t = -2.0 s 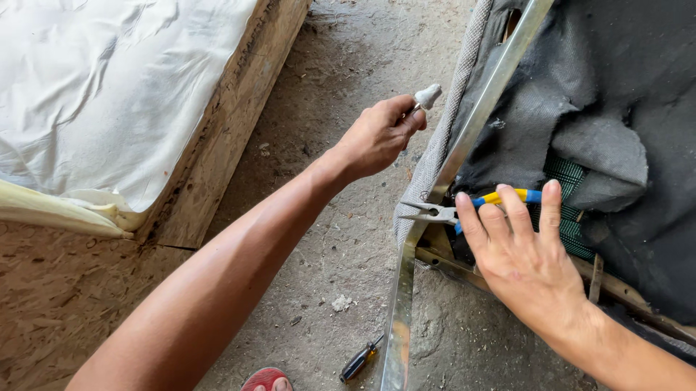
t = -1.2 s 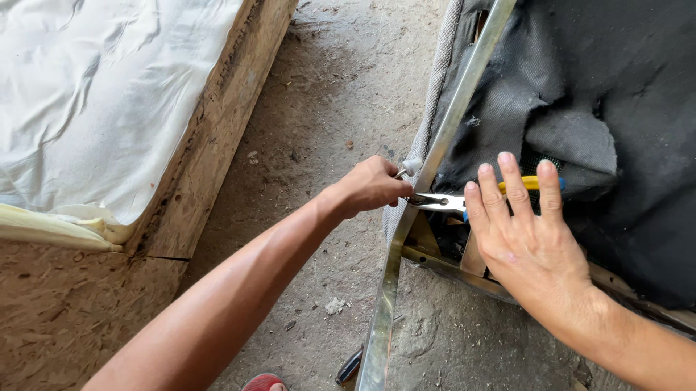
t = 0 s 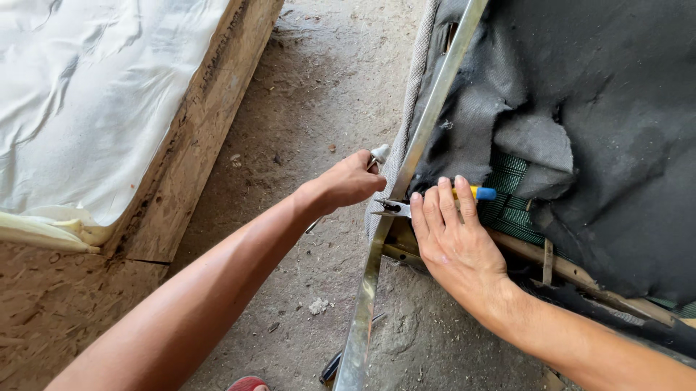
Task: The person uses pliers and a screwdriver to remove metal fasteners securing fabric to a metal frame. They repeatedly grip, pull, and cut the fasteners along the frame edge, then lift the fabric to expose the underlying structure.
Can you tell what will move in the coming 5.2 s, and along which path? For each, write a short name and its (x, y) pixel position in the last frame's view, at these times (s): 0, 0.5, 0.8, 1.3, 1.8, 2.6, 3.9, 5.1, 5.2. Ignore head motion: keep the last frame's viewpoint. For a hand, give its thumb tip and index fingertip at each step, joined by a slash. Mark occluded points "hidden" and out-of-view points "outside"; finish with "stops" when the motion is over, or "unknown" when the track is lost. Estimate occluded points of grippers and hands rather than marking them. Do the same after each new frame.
blue and yellow needle-nose pliers: (424, 207) (417, 217) (421, 226) (424, 236) (468, 268) (452, 289) (470, 325) (452, 329) (446, 307)
screwdriver with whitish handle: (355, 182) (352, 161) (354, 157) (352, 155) (364, 202) (397, 112) (440, 211) (404, 142) (392, 162)
left hand: (381, 182)/(373, 176) (374, 166)/(370, 163) (373, 162)/(370, 159) (371, 143)/(372, 154) (384, 205)/(381, 196) (393, 93)/(408, 121) (522, 214)/(501, 220) (430, 149)/(406, 165) (414, 171)/(393, 177)
right hand: (431, 230)/(421, 189) (430, 231)/(429, 210) (420, 249)/(419, 231) (420, 263)/(410, 242) (475, 293)/(448, 260) (449, 304)/(427, 274) (473, 348)/(445, 312) (458, 354)/(431, 316) (447, 327)/(421, 295)

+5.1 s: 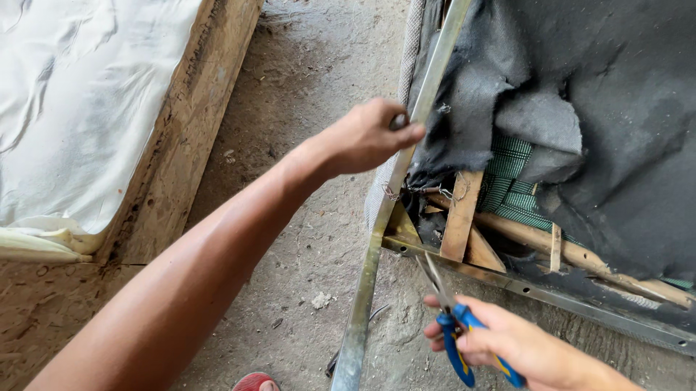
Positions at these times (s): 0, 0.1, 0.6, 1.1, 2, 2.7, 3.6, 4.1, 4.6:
blue and yellow needle-nose pliers: (455, 316) (447, 294) (424, 254) (423, 251) (418, 250) (434, 152) (421, 86) (385, 181) (374, 192)
screwdriver with whitish handle: (396, 126) (385, 148) (372, 176) (371, 176) (365, 154) (308, 116) (323, 157) (337, 191) (328, 201)
left hand: (423, 132)/(401, 150) (408, 156)/(387, 163) (390, 189)/(374, 187) (388, 191)/(374, 186) (380, 160)/(376, 156) (331, 119)/(329, 130) (363, 106)/(366, 132) (389, 162)/(378, 181) (376, 177)/(374, 194)
right hand: (461, 341)/(434, 303) (448, 315)/(422, 283) (423, 273)/(400, 253) (424, 267)/(405, 252) (421, 270)/(391, 243) (455, 181)/(421, 136) (427, 109)/(443, 82) (374, 200)/(387, 174) (377, 221)/(363, 217)

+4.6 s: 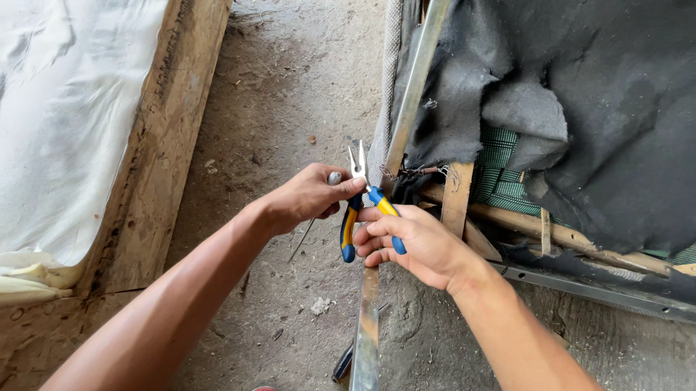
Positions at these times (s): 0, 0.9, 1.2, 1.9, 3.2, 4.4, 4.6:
blue and yellow needle-nose pliers: (364, 195) (375, 194) (380, 193) (377, 199) (373, 195) (441, 215) (439, 224)
screwdriver with whitish handle: (319, 209) (321, 212) (340, 197) (344, 202) (337, 209) (312, 171) (307, 172)
left hand: (365, 181)/(364, 198) (370, 189)/(377, 200) (376, 191)/(376, 202) (373, 201)/(373, 205) (357, 206)/(359, 208) (370, 170)/(374, 166) (364, 169)/(377, 169)
right hand: (371, 226)/(356, 222) (369, 214)/(358, 202) (380, 203)/(361, 201) (364, 197)/(357, 211) (367, 209)/(359, 218) (442, 227)/(420, 227) (437, 236)/(414, 234)

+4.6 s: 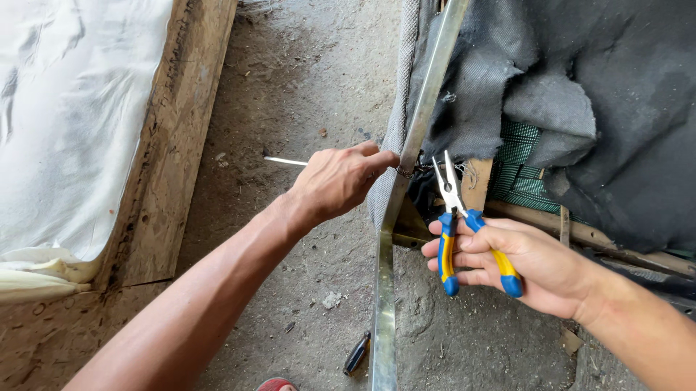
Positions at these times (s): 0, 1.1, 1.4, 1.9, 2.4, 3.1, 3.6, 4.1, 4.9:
blue and yellow needle-nose pliers: (460, 220) (446, 255) (445, 257) (420, 242) (428, 251) (407, 212) (404, 211) (399, 211) (409, 209)
screwdriver with whitish handle: (324, 165) (360, 184) (357, 190) (358, 179) (352, 180) (348, 169) (357, 178) (355, 209) (351, 208)
left hand: (382, 163)/(395, 163) (390, 189)/(388, 196) (383, 193)/(384, 202) (389, 181)/(377, 198) (381, 181)/(382, 192) (374, 164)/(369, 168) (390, 173)/(383, 168) (383, 173)/(385, 166) (380, 176)/(381, 175)
right hand: (459, 233)/(434, 230) (448, 272)/(421, 261) (449, 280)/(423, 264) (420, 265)/(409, 265) (429, 276)/(416, 274) (415, 221)/(409, 234) (410, 216)/(407, 230) (403, 206)/(390, 221) (407, 224)/(405, 236)

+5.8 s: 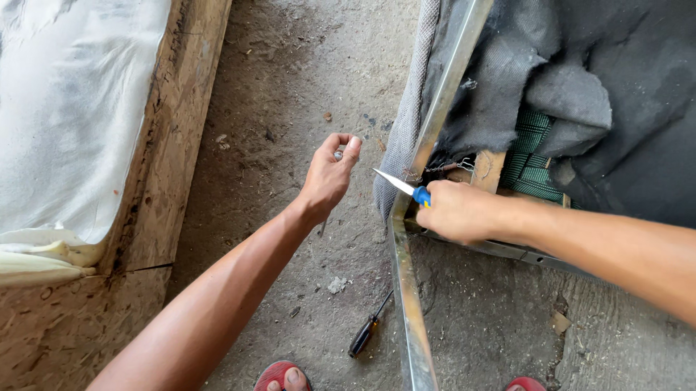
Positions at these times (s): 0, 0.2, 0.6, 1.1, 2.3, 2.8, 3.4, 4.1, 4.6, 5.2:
blue and yellow needle-nose pliers: (422, 195) (420, 190) (416, 197) (416, 199) (417, 196) (417, 200) (415, 200) (413, 204) (418, 199) (433, 207)
screwdriver with whitish handle: (332, 182) (332, 183) (342, 195) (349, 190) (328, 196) (330, 194) (330, 195) (328, 195) (326, 196) (318, 169)
left hand: (357, 138)/(358, 146) (359, 140)/(361, 148) (378, 156)/(381, 167) (389, 148)/(361, 130) (362, 145)/(352, 143) (361, 147)/(354, 147) (362, 145)/(355, 147) (361, 146)/(357, 149) (358, 146)/(354, 154) (355, 122)/(355, 147)
right hand: (422, 219)/(435, 219) (422, 212)/(431, 217) (424, 208)/(429, 228) (415, 205)/(416, 222) (411, 207)/(417, 228) (410, 202)/(414, 225) (403, 206)/(406, 227) (403, 201)/(403, 227) (400, 207)/(411, 227) (435, 215)/(421, 230)

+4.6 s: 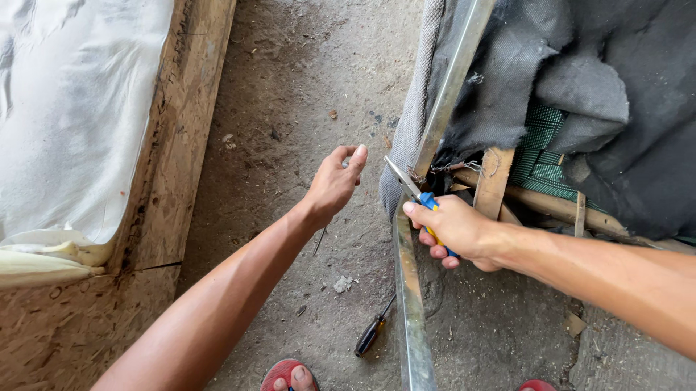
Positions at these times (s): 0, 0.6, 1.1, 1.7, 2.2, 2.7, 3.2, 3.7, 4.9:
blue and yellow needle-nose pliers: (426, 201) (442, 209) (474, 171) (480, 159) (494, 177) (475, 139) (476, 153) (486, 276) (511, 325)
screwdriver with whitish handle: (333, 198) (325, 171) (411, 201) (389, 189) (415, 208) (402, 171) (386, 164) (391, 113) (445, 205)
left hand: (364, 148)/(361, 155) (361, 123)/(362, 148) (467, 218)/(446, 200) (465, 178)/(454, 165) (474, 203)/(468, 178) (447, 163)/(447, 126) (424, 149)/(424, 115) (418, 39)/(434, 72) (516, 236)/(509, 237)
right hand: (407, 209)/(419, 230) (443, 218)/(429, 233) (520, 150)/(445, 166) (489, 165)/(480, 194) (498, 191)/(520, 220) (483, 154)/(461, 147) (468, 161)/(437, 161) (470, 284)/(461, 289) (502, 332)/(488, 333)

